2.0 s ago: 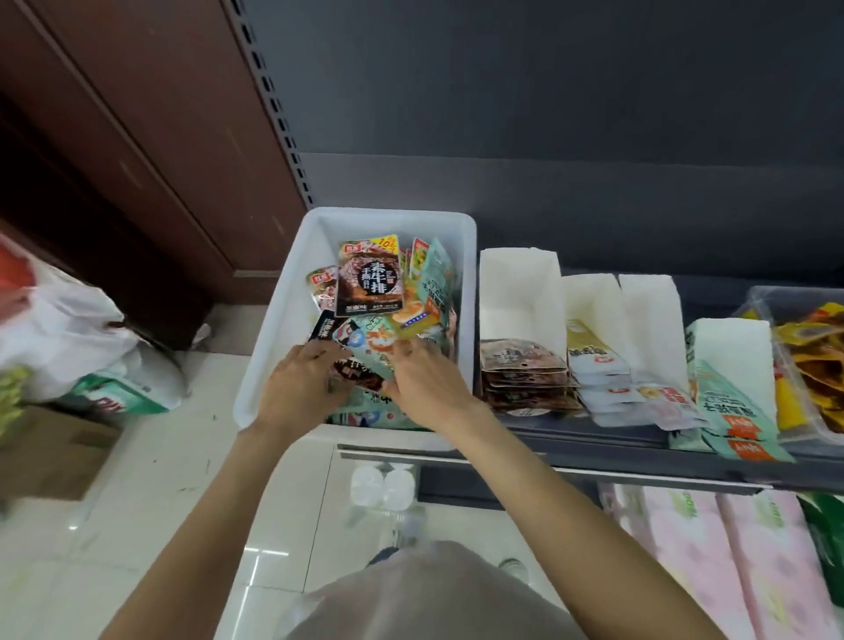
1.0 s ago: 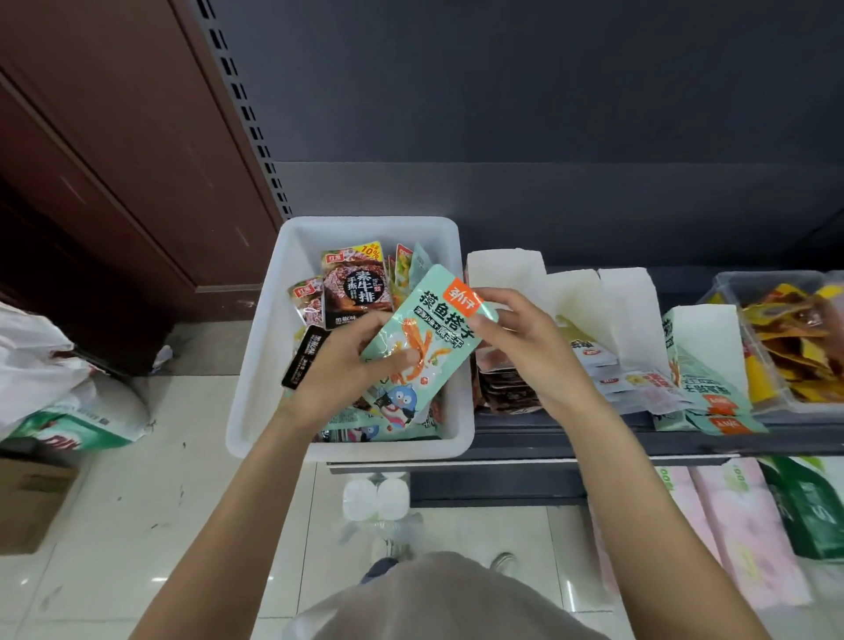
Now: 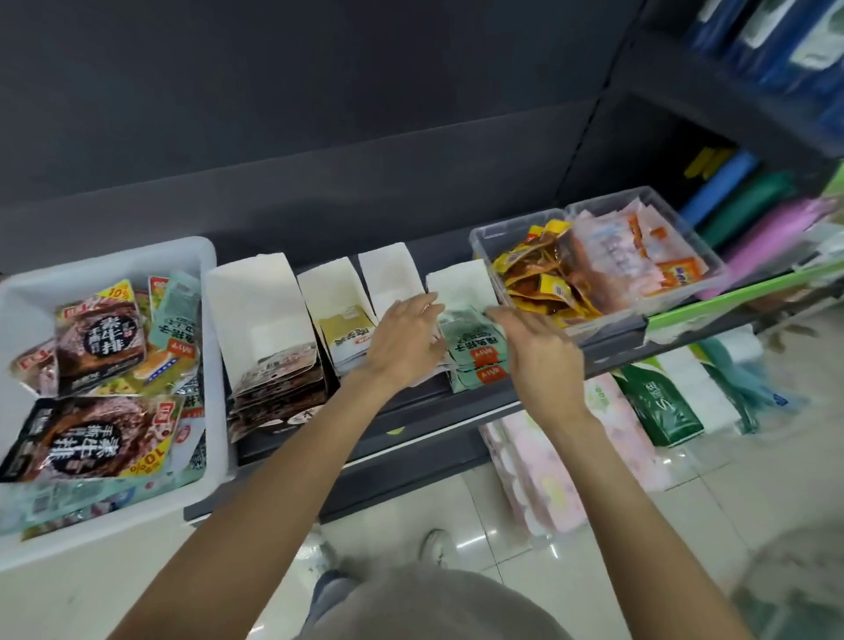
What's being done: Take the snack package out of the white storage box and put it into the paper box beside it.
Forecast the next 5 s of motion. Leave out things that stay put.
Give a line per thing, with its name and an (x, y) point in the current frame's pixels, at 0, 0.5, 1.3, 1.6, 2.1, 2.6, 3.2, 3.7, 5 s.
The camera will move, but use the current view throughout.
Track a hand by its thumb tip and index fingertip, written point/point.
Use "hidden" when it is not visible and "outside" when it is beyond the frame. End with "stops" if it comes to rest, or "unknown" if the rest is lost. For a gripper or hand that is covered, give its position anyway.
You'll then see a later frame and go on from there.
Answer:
dark brown steak snack packet: (92, 438) (92, 438) (157, 439) (98, 422) (141, 383) (267, 347) (276, 359) stops
teal snack packet: (72, 496) (72, 496) (72, 496) (72, 496) (72, 496) (72, 496) (72, 496) (90, 469) (350, 426)
left hand: (446, 332)/(443, 294) (299, 360)/(308, 342) (82, 454)/(81, 381) outside/(14, 416) (22, 382)/(34, 355) (203, 371)/(224, 336) (51, 406)/(45, 385) (99, 502)/(105, 430) (297, 388)/(299, 369)
right hand: (514, 344)/(494, 313) (363, 354)/(350, 344) (99, 456)/(103, 373) (18, 407)/(19, 376) (102, 375)/(102, 369) (272, 360)/(251, 346) (110, 431)/(90, 417) (124, 487)/(137, 430) (401, 433)/(405, 408)

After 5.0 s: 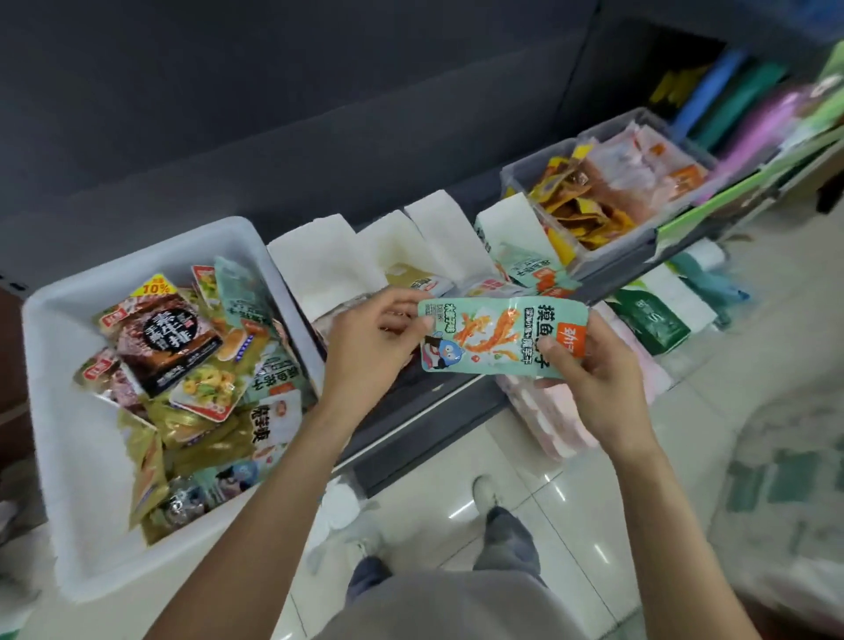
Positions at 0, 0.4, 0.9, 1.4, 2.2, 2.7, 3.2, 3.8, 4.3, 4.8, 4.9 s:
teal snack packet: (504, 335) (608, 208) (552, 253) (532, 264) stops
gold and white snack packet: (235, 437) (235, 437) (235, 437) (235, 437) (228, 444) (176, 406) (240, 344) (423, 277) stops
teal snack packet: hidden hidden hidden hidden hidden (289, 432) (289, 432) (289, 432) (289, 432) (267, 433) (261, 426)
left hand: (430, 320)/(432, 301) (523, 220)/(520, 220) (524, 238)/(513, 233) (494, 236)/(498, 240) (217, 476)/(200, 434) (144, 430)/(140, 427) (195, 386)/(170, 351) (313, 330)/(280, 291) (268, 359)/(266, 329) (251, 459)/(229, 407) (252, 446)/(235, 401)
right hand: (541, 335)/(545, 310) (630, 199)/(608, 191) (554, 236)/(542, 236) (551, 243)/(532, 237) (283, 451)/(223, 427) (158, 364)/(167, 369) (257, 338)/(258, 320) (461, 260)/(438, 254) (334, 320)/(305, 314) (274, 425)/(256, 396) (267, 418)/(251, 398)

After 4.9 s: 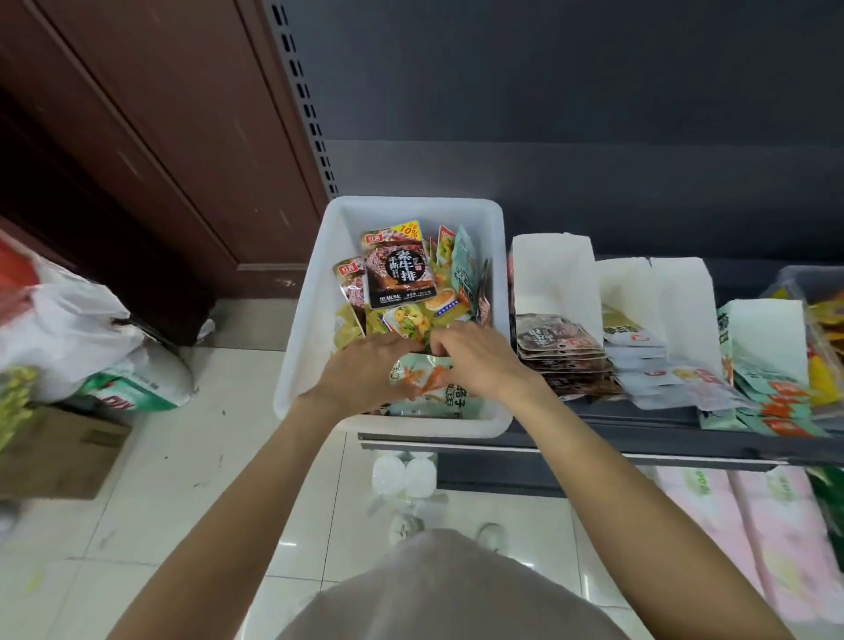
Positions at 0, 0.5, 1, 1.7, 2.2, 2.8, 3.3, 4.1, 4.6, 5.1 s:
teal snack packet: (422, 373) (396, 328) (452, 306) outside (759, 365) (767, 366) (767, 366) (767, 366) hidden hidden
teal snack packet: hidden hidden hidden (464, 347) (464, 347) (447, 341) (430, 344) (816, 328) (758, 360) (768, 368)
left hand: (419, 385)/(423, 343) (378, 324)/(379, 312) (431, 300)/(438, 308) (834, 315)/(827, 316) (764, 355)/(773, 344) (436, 368)/(414, 338) (420, 342)/(428, 319) (804, 305)/(805, 301) (750, 354)/(763, 337) (676, 303)/(672, 299)
right hand: (439, 371)/(436, 349) (475, 313)/(472, 285) (499, 290)/(514, 256) outside (825, 383)/(798, 347) (457, 360)/(439, 345) (455, 318)/(473, 259) outside outside/(806, 357) (710, 342)/(681, 324)

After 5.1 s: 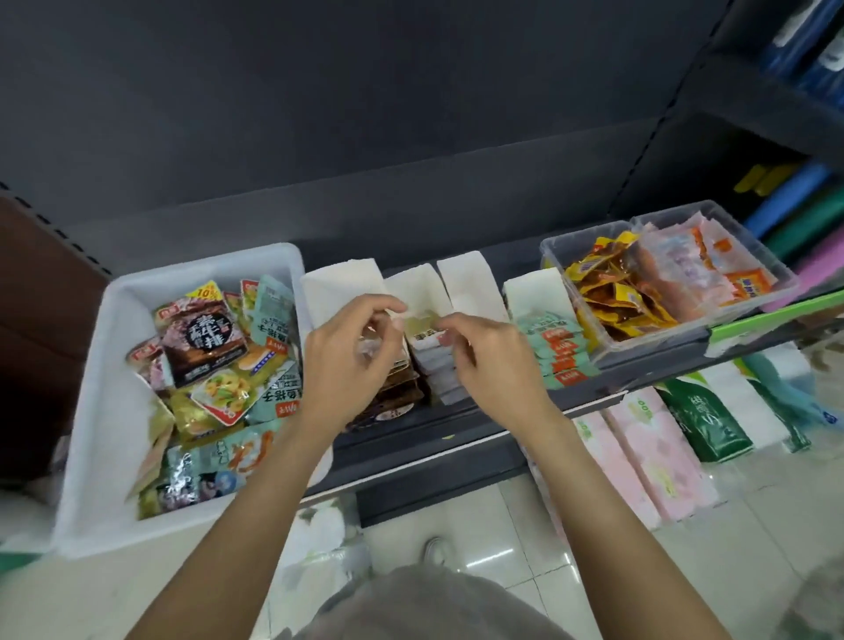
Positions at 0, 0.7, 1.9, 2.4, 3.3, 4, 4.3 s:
teal snack packet: (235, 457) (217, 452) (457, 294) (565, 295) (543, 322) stops
teal snack packet: hidden hidden (221, 456) (221, 456) (221, 456) (187, 453) (150, 405)
left hand: (395, 315)/(401, 309) (217, 467)/(207, 427) (396, 299)/(400, 294) (535, 297)/(544, 286) (213, 434)/(218, 417) (216, 455)/(221, 431) (155, 414)/(165, 404)
right hand: (454, 334)/(432, 324) (251, 455)/(235, 406) (493, 285)/(487, 274) (620, 302)/(593, 282) (266, 398)/(254, 395) (215, 448)/(217, 436) (211, 362)/(241, 317)

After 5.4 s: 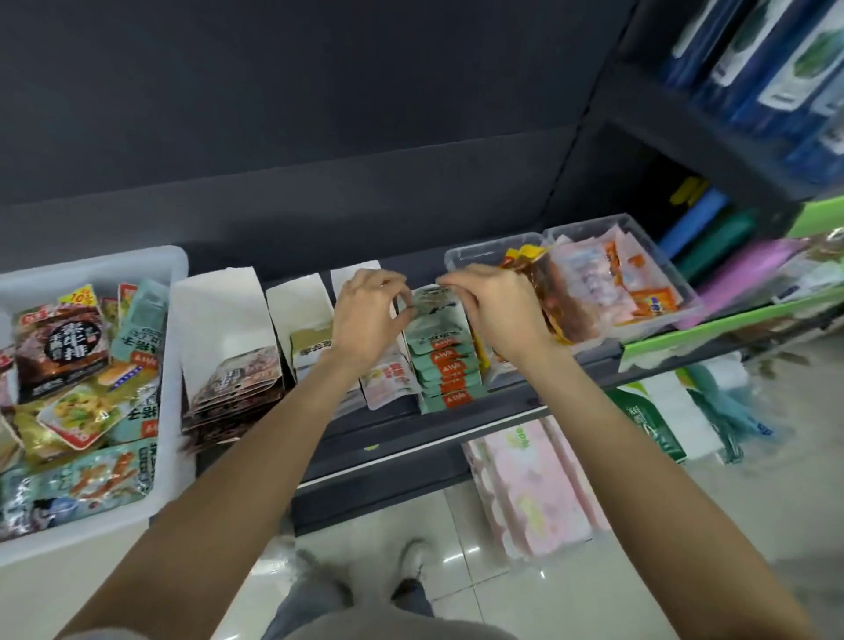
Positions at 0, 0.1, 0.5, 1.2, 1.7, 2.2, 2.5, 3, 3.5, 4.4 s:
teal snack packet: (433, 302) (426, 300) (421, 306) (448, 340) stops
dark brown steak snack packet: (62, 342) (62, 342) (62, 342) (62, 342) (52, 344) (44, 351) outside (210, 345) (220, 368) (220, 368)
left hand: (411, 308)/(405, 296) (407, 312)/(403, 282) (404, 309)/(404, 283) (53, 413)/(71, 406) (11, 392)/(1, 370) (8, 387)/outside outside (190, 339)/(204, 326) (73, 377)/(77, 354) outside
right hand: (461, 290)/(441, 279) (457, 297)/(435, 286) (452, 308)/(443, 302) (179, 391)/(166, 388) (54, 409)/(59, 349) (13, 426)/(15, 394) (8, 362)/(4, 317) (249, 362)/(209, 340) (182, 362)/(168, 342) (6, 370)/(45, 291)

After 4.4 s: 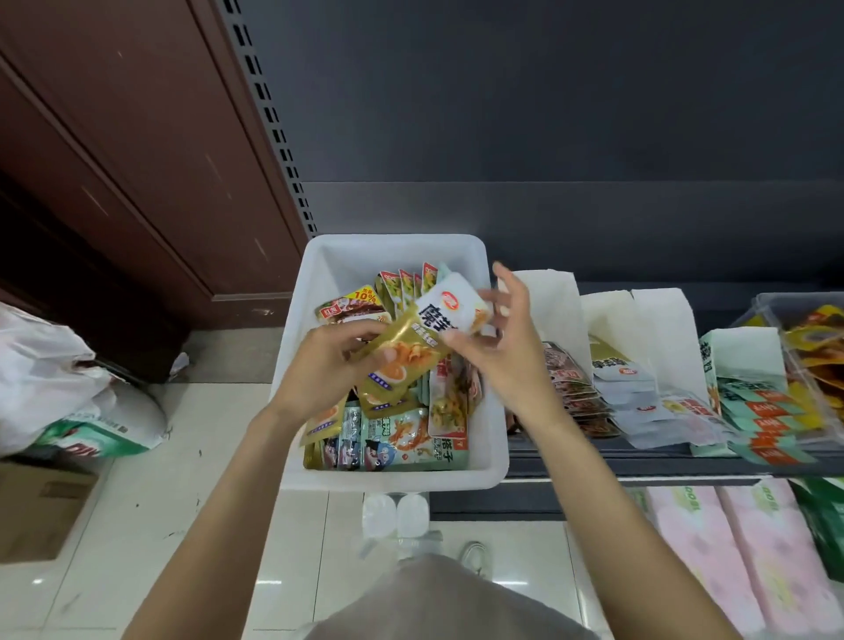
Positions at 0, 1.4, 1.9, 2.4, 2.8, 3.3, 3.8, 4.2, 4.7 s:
gold and white snack packet: (419, 338) (622, 360) (622, 360) (622, 360) hidden hidden hidden hidden hidden
gold and white snack packet: hidden (404, 357) (373, 334) (621, 320) (634, 353) (626, 355) (617, 356) (617, 356) hidden
gold and white snack packet: (389, 362) (389, 362) (389, 362) (389, 362) (389, 362) (389, 362) (377, 357) (416, 366) (540, 352)
left hand: (398, 352)/(405, 337) (393, 369)/(381, 343) (346, 354)/(346, 350) (571, 297)/(577, 294) (598, 339)/(614, 332) (490, 326)/(500, 306) (378, 377)/(353, 345) (413, 409)/(400, 333) (485, 368)/(497, 345)
right hand: (443, 330)/(478, 268) (440, 383)/(427, 352) (417, 345)/(438, 305) (678, 346)/(672, 337) (690, 373)/(679, 360) (622, 342)/(587, 313) (388, 375)/(396, 328) (426, 345)/(439, 301) (578, 338)/(582, 319)

